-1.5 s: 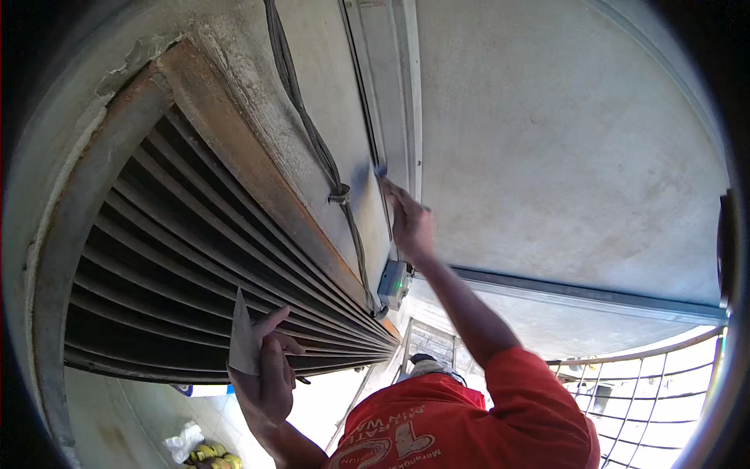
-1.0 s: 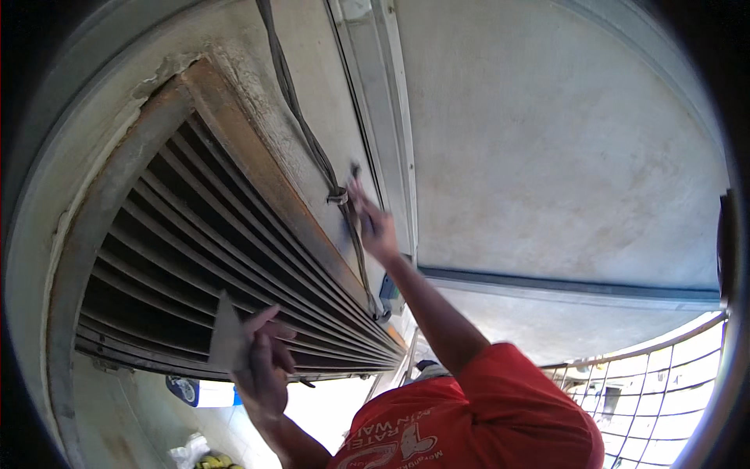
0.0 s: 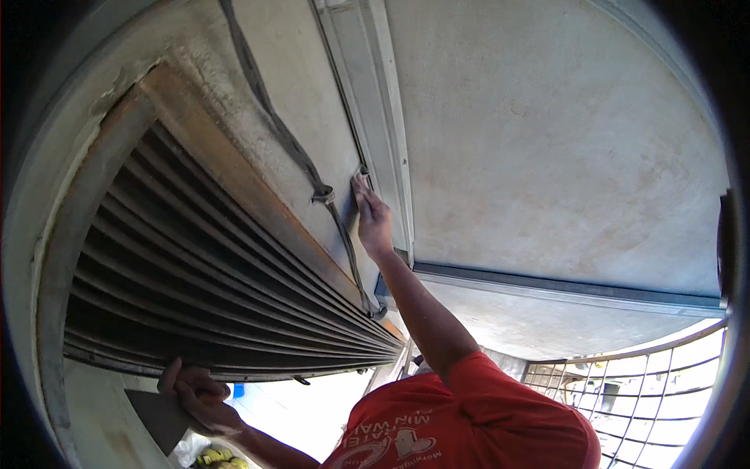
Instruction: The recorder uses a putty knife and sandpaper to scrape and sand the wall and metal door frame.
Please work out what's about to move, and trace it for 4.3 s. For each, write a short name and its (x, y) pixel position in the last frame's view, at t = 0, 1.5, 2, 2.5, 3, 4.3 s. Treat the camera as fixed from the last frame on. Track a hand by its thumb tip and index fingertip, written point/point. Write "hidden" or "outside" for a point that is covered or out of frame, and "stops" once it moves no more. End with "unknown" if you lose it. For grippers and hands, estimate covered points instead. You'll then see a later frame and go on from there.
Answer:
metal putty knife: (168, 417) (155, 424) (150, 419) (144, 414) (148, 418) hidden
folded piece of sandpaper: (361, 183) (342, 170) (358, 194) (355, 181) (314, 101) (379, 246)
left hand: (174, 383)/(170, 354) (165, 400)/(165, 371) (156, 395)/(164, 368) (162, 389)/(174, 385) (166, 385)/(181, 385) (167, 384)/(158, 379)
right hand: (359, 196)/(354, 178) (346, 189)/(346, 177) (364, 219)/(360, 197) (360, 206)/(357, 182) (330, 136)/(326, 107) (373, 269)/(372, 248)

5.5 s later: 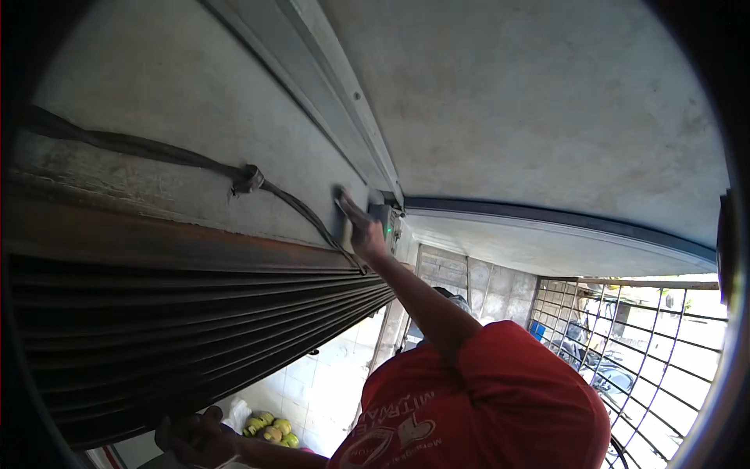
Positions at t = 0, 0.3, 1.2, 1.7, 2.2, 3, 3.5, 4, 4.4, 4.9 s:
metal putty knife: hidden hidden (304, 232) (292, 241) (278, 230) (268, 232) (263, 233) (251, 263) (220, 252) (199, 238)
folded piece of sandpaper: (342, 199) (310, 171) (350, 188) (287, 179) (288, 160) (274, 168) (292, 161) (315, 218) (307, 220) (273, 200)
left hand: (183, 419)/(180, 415) (181, 426)/(174, 404) (299, 250)/(299, 254) (296, 261)/(295, 266) (280, 253)/(288, 260) (272, 256)/(278, 263) (266, 261)/(272, 267) (247, 293)/(253, 286) (223, 289)/(226, 282) (202, 273)/(211, 265)
right hand: (352, 224)/(335, 206) (328, 213)/(316, 187) (347, 211)/(334, 187) (322, 217)/(298, 189) (321, 198)/(289, 173) (312, 208)/(286, 179) (318, 207)/(296, 180) (322, 251)/(302, 216) (310, 242)/(295, 206) (298, 242)/(275, 206)

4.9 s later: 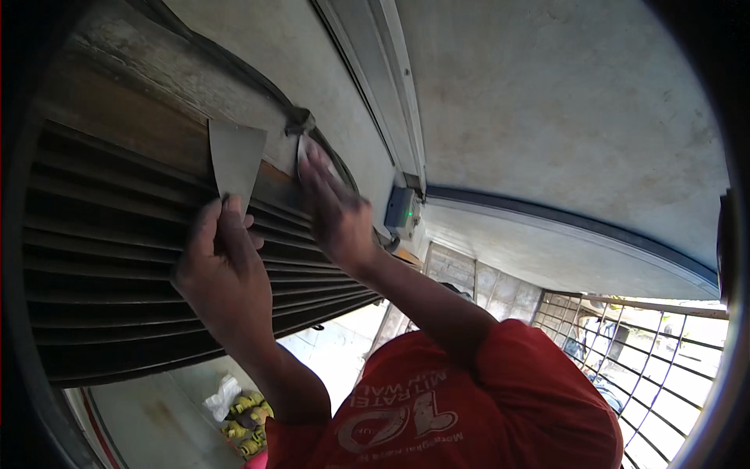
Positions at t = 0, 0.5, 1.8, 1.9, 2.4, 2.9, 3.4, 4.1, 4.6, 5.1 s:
metal putty knife: (236, 171) (229, 177) (206, 223) (206, 223) (192, 220) (207, 230) (242, 220) (287, 231) (299, 219) (266, 232)
folded piece of sandpaper: (309, 155) (281, 169) (276, 159) (252, 148) (252, 146) (306, 163) (352, 211) (382, 183) (362, 143) (446, 130)
left hand: (233, 205)/(240, 202) (225, 216)/(228, 215) (209, 260)/(213, 254) (210, 260)/(215, 254) (194, 257)/(201, 250) (209, 266)/(215, 256) (246, 256)/(249, 248) (280, 257)/(284, 258) (292, 242)/(296, 243) (265, 260)/(271, 258)
right hand: (326, 201)/(312, 160) (298, 204)/(270, 165) (264, 204)/(263, 150) (251, 185)/(239, 133) (275, 197)/(249, 151) (331, 214)/(311, 177) (362, 248)/(352, 218) (369, 189)/(367, 186) (359, 164)/(358, 148) (434, 153)/(438, 132)

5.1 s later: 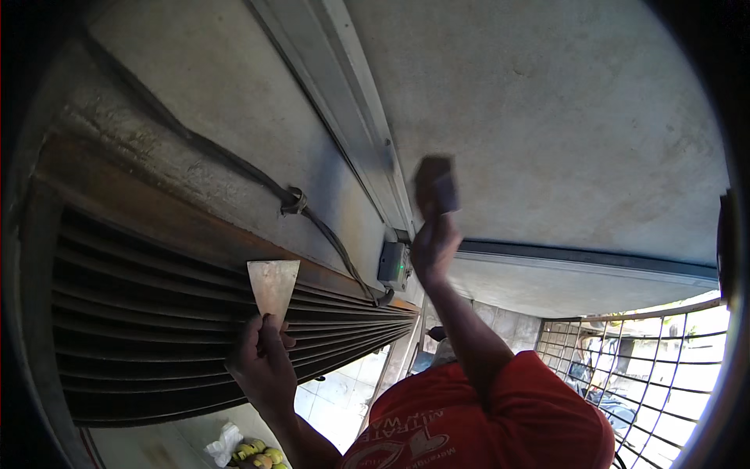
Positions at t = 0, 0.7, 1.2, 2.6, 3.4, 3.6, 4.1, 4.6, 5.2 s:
metal putty knife: (273, 294) (338, 257) (352, 211) (368, 253) (351, 264) (351, 249) (346, 261) (342, 274) (348, 279)
folded piece of sandpaper: (436, 185) (418, 199) (395, 156) (385, 83) (388, 56) (393, 45) (388, 61) (337, 204) (372, 262)
left hand: (274, 320)/(279, 317) (326, 281)/(325, 280) (346, 229)/(342, 230) (372, 263)/(390, 272) (349, 271)/(361, 277) (352, 261)/(362, 268) (343, 281)/(354, 287) (343, 294)/(350, 292) (343, 293)/(352, 299)
right hand: (426, 209)/(428, 188) (411, 218)/(410, 197) (396, 195)/(395, 168) (390, 117)/(379, 85) (383, 89)/(371, 55) (379, 70)/(365, 35) (372, 106)/(353, 64) (359, 238)/(340, 209) (374, 279)/(362, 255)

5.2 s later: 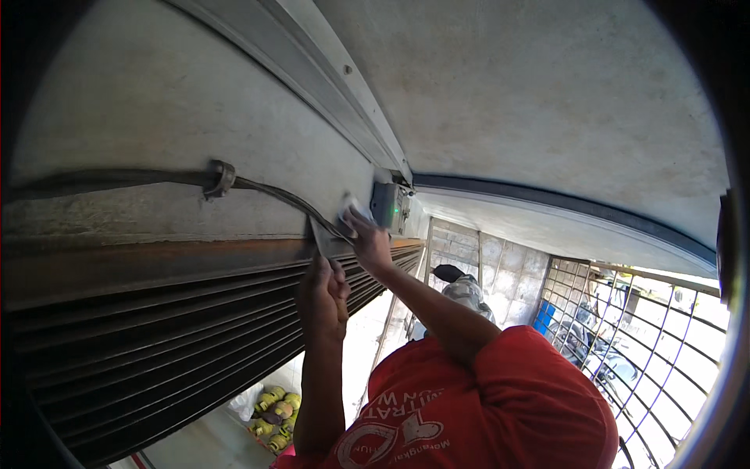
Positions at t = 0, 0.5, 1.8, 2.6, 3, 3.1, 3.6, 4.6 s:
metal putty knife: (322, 243) (298, 243) (283, 225) (314, 237) (319, 229) (325, 223) (314, 230) (320, 222)
folded piece of sandpaper: (354, 213) (335, 212) (311, 219) (336, 216) (353, 217) (366, 219) (341, 211) (347, 225)
left hand: (318, 260)/(329, 266) (297, 266)/(315, 267) (283, 249)/(300, 254) (315, 250)/(327, 263) (314, 241)/(325, 256) (313, 239)/(324, 255) (307, 244)/(321, 264) (318, 237)/(331, 247)
right hand: (359, 232)/(341, 208) (355, 240)/(336, 219) (301, 262)/(295, 224) (333, 255)/(327, 227) (332, 250)/(334, 223) (338, 245)/(343, 218) (338, 259)/(342, 223) (343, 249)/(345, 225)

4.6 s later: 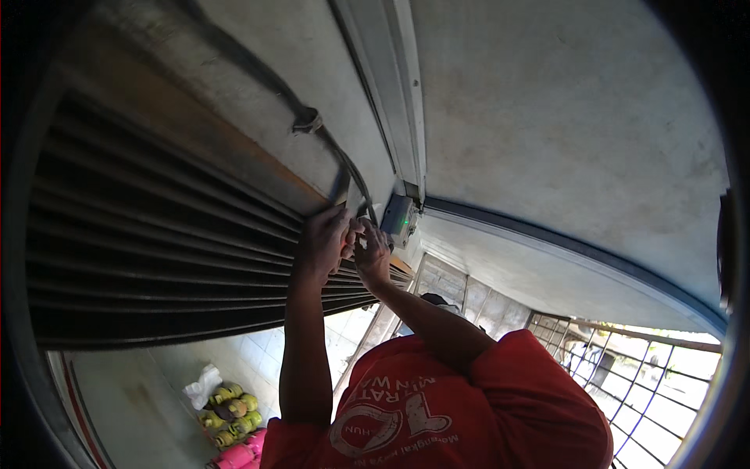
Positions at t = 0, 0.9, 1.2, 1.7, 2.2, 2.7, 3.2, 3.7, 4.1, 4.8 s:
metal putty knife: (350, 200) (350, 194) (348, 189) (340, 185) (344, 187) (357, 187) (367, 171) (365, 173) (367, 170) (366, 166)
folded piece of sandpaper: (364, 219) (392, 211) (385, 211) (385, 225) (397, 218) (373, 203) (341, 184) (328, 186) (334, 175) (325, 163)
left hand: (346, 213)/(353, 225) (375, 219)/(365, 221) (370, 216)/(364, 209) (367, 221)/(362, 197) (364, 207)/(361, 216) (374, 195)/(378, 207) (394, 175)/(394, 180) (393, 172)/(392, 172) (400, 171)/(399, 174) (401, 166)/(395, 168)
right hand: (355, 240)/(363, 218) (414, 213)/(400, 199) (403, 208)/(403, 185) (391, 229)/(388, 222) (403, 217)/(405, 207) (362, 230)/(368, 208) (331, 208)/(308, 165) (318, 217)/(307, 178) (321, 215)/(314, 184) (309, 200)/(298, 170)

